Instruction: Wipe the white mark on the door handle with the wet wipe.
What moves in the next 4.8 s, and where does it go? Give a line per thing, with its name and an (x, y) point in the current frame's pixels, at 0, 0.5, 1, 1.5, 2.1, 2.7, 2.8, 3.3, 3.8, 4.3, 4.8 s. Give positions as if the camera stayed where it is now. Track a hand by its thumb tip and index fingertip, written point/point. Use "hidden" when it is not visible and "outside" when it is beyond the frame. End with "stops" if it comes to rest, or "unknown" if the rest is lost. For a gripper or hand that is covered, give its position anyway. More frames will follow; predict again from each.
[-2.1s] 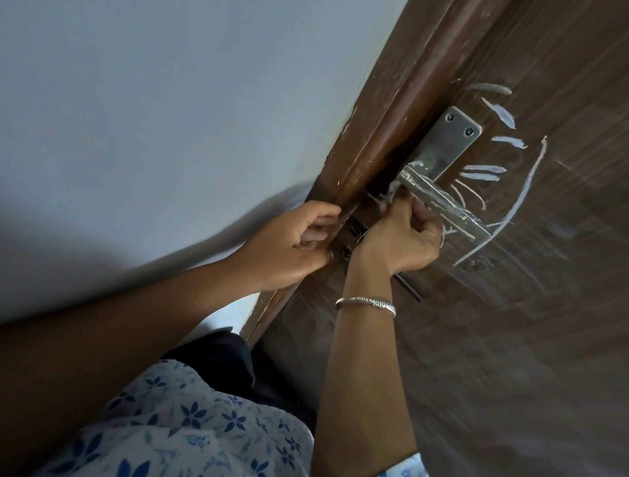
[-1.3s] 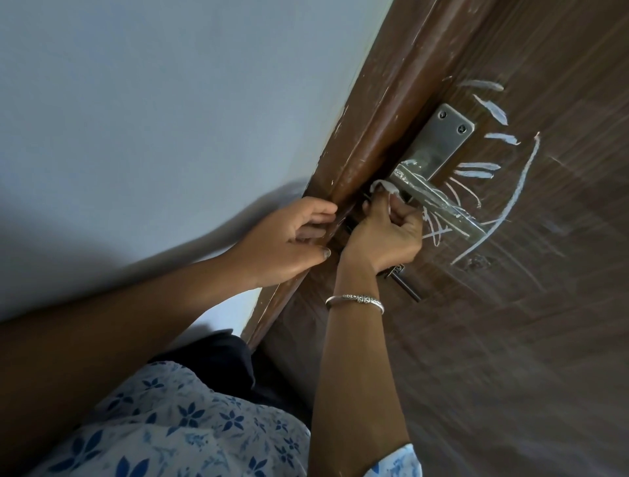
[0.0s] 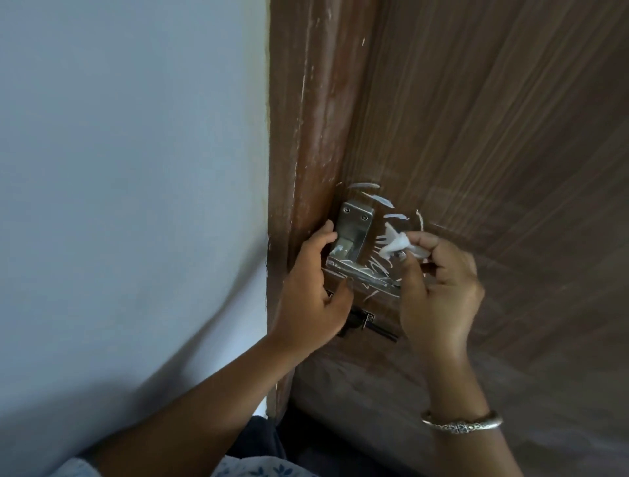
white wet wipe: (398, 244) (361, 246) (328, 248) (326, 251) (376, 261) hidden hidden hidden hidden hidden (408, 296)
left hand: (354, 278)/(338, 229) (350, 290)/(320, 242) (344, 286)/(317, 246) (346, 288)/(321, 247) (339, 290)/(323, 246) (342, 286)/(329, 237) (345, 285)/(332, 234) (344, 281)/(330, 241) (342, 281)/(333, 243) (337, 278)/(331, 240) (337, 277)/(332, 243)
right hand: (408, 254)/(405, 234) (339, 253)/(335, 269) (351, 255)/(338, 257) (349, 258)/(338, 270) (393, 280)/(375, 247) (381, 307)/(364, 290) (359, 293)/(348, 279) (388, 304)/(371, 299) (399, 315)/(383, 304) (397, 311)/(387, 295) (415, 307)/(412, 277)

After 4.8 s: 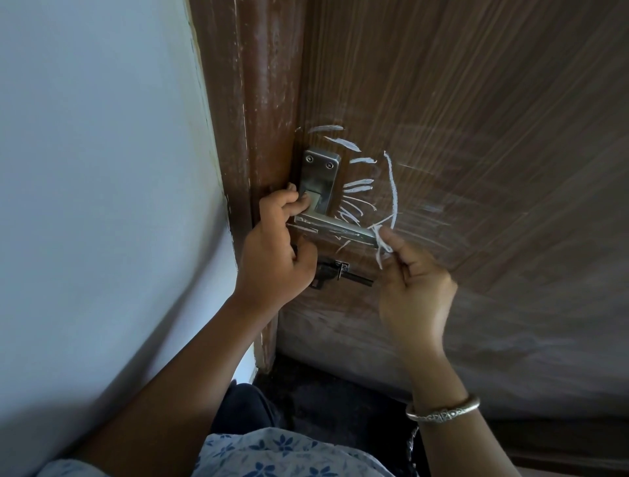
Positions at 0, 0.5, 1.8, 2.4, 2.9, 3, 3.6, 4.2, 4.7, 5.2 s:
white wet wipe: (381, 242) (375, 254) (326, 246) (318, 241) (302, 234) (299, 232) (301, 231) (299, 232) (322, 211) (326, 206)
left hand: (308, 233)/(299, 198) (305, 234)/(297, 197) (292, 233)/(292, 203) stops
right hand: (388, 252)/(384, 223) (380, 257)/(384, 235) (330, 248)/(323, 235) (317, 244)/(313, 228) (301, 241)/(291, 219) (295, 239)/(285, 218) (303, 237)/(295, 217) (303, 233)/(296, 216) (317, 221)/(321, 199) (315, 214)/(326, 218)

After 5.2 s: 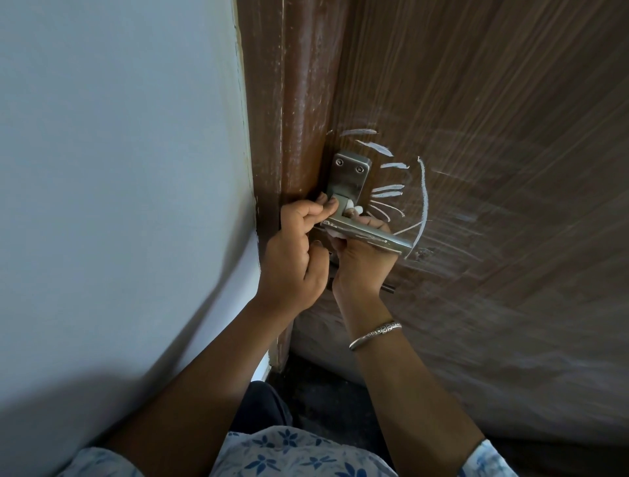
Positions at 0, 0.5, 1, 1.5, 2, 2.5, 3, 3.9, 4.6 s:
white wet wipe: (352, 210) (340, 236) (354, 210) (339, 230) (327, 248) (318, 217) (333, 198) (370, 210) (421, 271)
left hand: (316, 232)/(319, 208) (317, 232)/(320, 209) (318, 233)/(320, 209) (319, 233)/(319, 210) (324, 256)/(326, 243) (333, 250)/(317, 213) (345, 233)/(333, 194) (346, 237)/(360, 197) (329, 250)/(329, 213)
right hand: (341, 217)/(352, 222) (337, 231)/(349, 219) (339, 225)/(347, 208) (338, 229)/(343, 209) (326, 266)/(330, 252) (344, 267)/(351, 252) (336, 271)/(341, 248) (400, 241)/(417, 215) (415, 276)/(425, 263)

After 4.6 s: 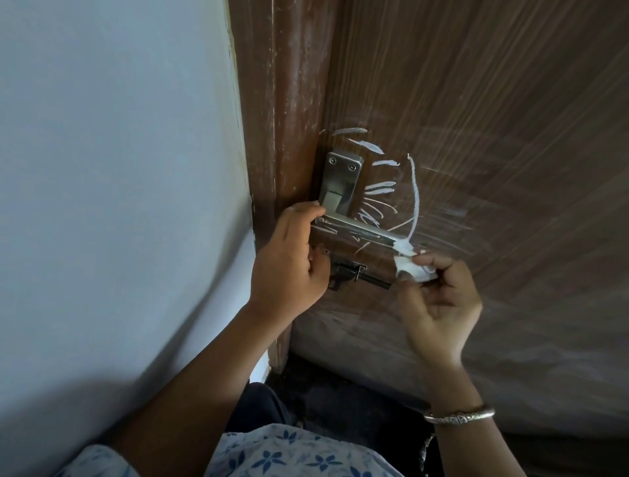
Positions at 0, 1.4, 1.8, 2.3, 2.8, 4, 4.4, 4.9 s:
white wet wipe: (413, 265) (393, 256) (385, 257) (372, 243) (359, 252) (323, 230) (311, 224) (318, 226)
left hand: (324, 247)/(323, 210) (318, 252)/(325, 210) (317, 252)/(323, 209) (318, 252)/(322, 210) (314, 254)/(323, 210) (313, 250)/(318, 206) (320, 252)/(313, 201) (318, 252)/(313, 204)
right hand: (408, 269)/(417, 256) (398, 247)/(404, 255) (393, 247)/(388, 260) (380, 236)/(379, 251) (369, 244)/(367, 261) (339, 230)/(332, 244) (326, 221)/(317, 237) (339, 227)/(325, 225)

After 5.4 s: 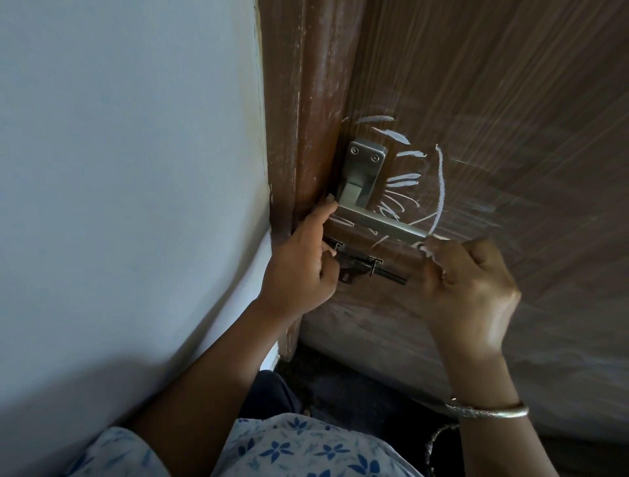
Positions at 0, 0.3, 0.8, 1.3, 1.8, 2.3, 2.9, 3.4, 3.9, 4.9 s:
white wet wipe: (425, 249) (487, 245) (463, 221) (412, 217) (405, 221) hidden hidden hidden hidden hidden
left hand: (335, 251)/(337, 204) (350, 249)/(355, 205) (343, 249)/(352, 210) (342, 249)/(349, 208) (339, 247)/(348, 206) (336, 242)/(345, 204) (328, 232)/(341, 210) (323, 232)/(343, 204) (325, 221)/(340, 207) (329, 228)/(342, 204)
right hand: (440, 259)/(432, 248) (491, 245)/(496, 222) (451, 230)/(479, 205) (409, 219)/(410, 194) (401, 215)/(412, 232) (399, 206)/(409, 225) (370, 194)/(383, 228) (374, 200)/(379, 226) (358, 195)/(367, 220) (411, 225)/(403, 217)

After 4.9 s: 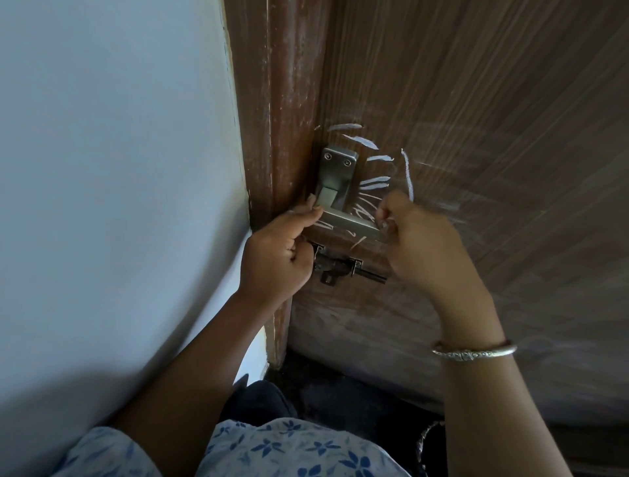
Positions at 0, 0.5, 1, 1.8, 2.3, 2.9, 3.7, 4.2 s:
white wet wipe: hidden (341, 132) (323, 130) (338, 111) (351, 124) (391, 125) (489, 150) (454, 175)
left hand: (308, 230)/(319, 206) (319, 219)/(324, 208) (313, 218)/(312, 225) (313, 219)/(322, 213) (315, 220)/(323, 214) (321, 213)/(322, 214) (329, 213)/(326, 207) (327, 232)/(326, 211)
right hand: (384, 224)/(377, 217) (360, 147)/(353, 134) (337, 165)/(328, 175) (354, 146)/(339, 130) (358, 156)/(350, 137) (392, 146)/(386, 130) (485, 171)/(482, 157) (455, 188)/(451, 174)

